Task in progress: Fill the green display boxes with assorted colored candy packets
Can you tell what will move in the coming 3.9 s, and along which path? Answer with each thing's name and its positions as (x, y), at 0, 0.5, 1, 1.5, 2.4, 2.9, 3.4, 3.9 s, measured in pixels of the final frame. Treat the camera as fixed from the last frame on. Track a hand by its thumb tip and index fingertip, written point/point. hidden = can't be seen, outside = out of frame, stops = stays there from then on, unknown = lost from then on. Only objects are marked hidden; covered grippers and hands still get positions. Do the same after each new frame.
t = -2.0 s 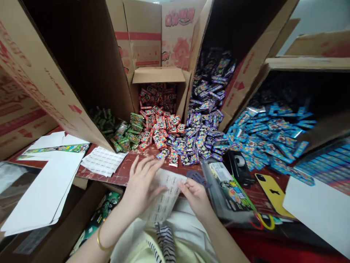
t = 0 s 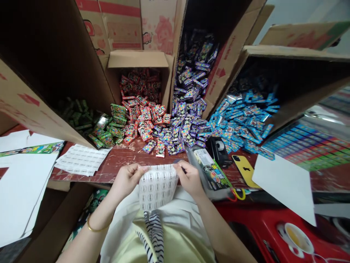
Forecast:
white sticker sheet: (157, 187) (159, 179) (157, 183) (158, 181) (166, 182) stops
round gray plastic disc: (182, 168) (182, 168) (177, 170) (178, 167) (165, 174) stops
stack of flat green printed display cards: (211, 169) (211, 169) (211, 169) (211, 169) (215, 172) (217, 178) (198, 206) (196, 219)
left hand: (148, 167)/(141, 178) (148, 167)/(147, 172) (147, 166)/(145, 170) (146, 165)/(144, 168) (207, 206)/(217, 191) (208, 183)/(208, 163) (193, 182)/(196, 183) (184, 191)/(181, 196)
right hand: (176, 164)/(178, 173) (176, 163)/(178, 171) (176, 168)/(175, 167) (181, 174)/(176, 164) (199, 159)/(197, 153) (202, 155)/(211, 156) (198, 178)/(200, 177) (208, 178)/(201, 183)

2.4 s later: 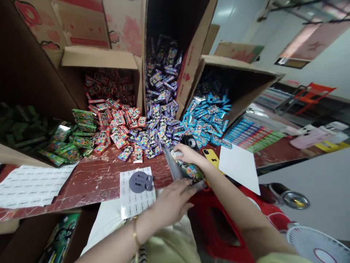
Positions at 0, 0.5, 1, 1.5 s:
stack of flat green printed display cards: (189, 169) (190, 176) (173, 211) (170, 227)
left hand: (185, 204)/(192, 187) (184, 182)/(182, 162) (168, 186)/(171, 186) (159, 198)/(158, 203)
right hand: (176, 159)/(173, 153) (177, 155)/(185, 155) (172, 182)/(174, 180) (179, 180)/(174, 186)

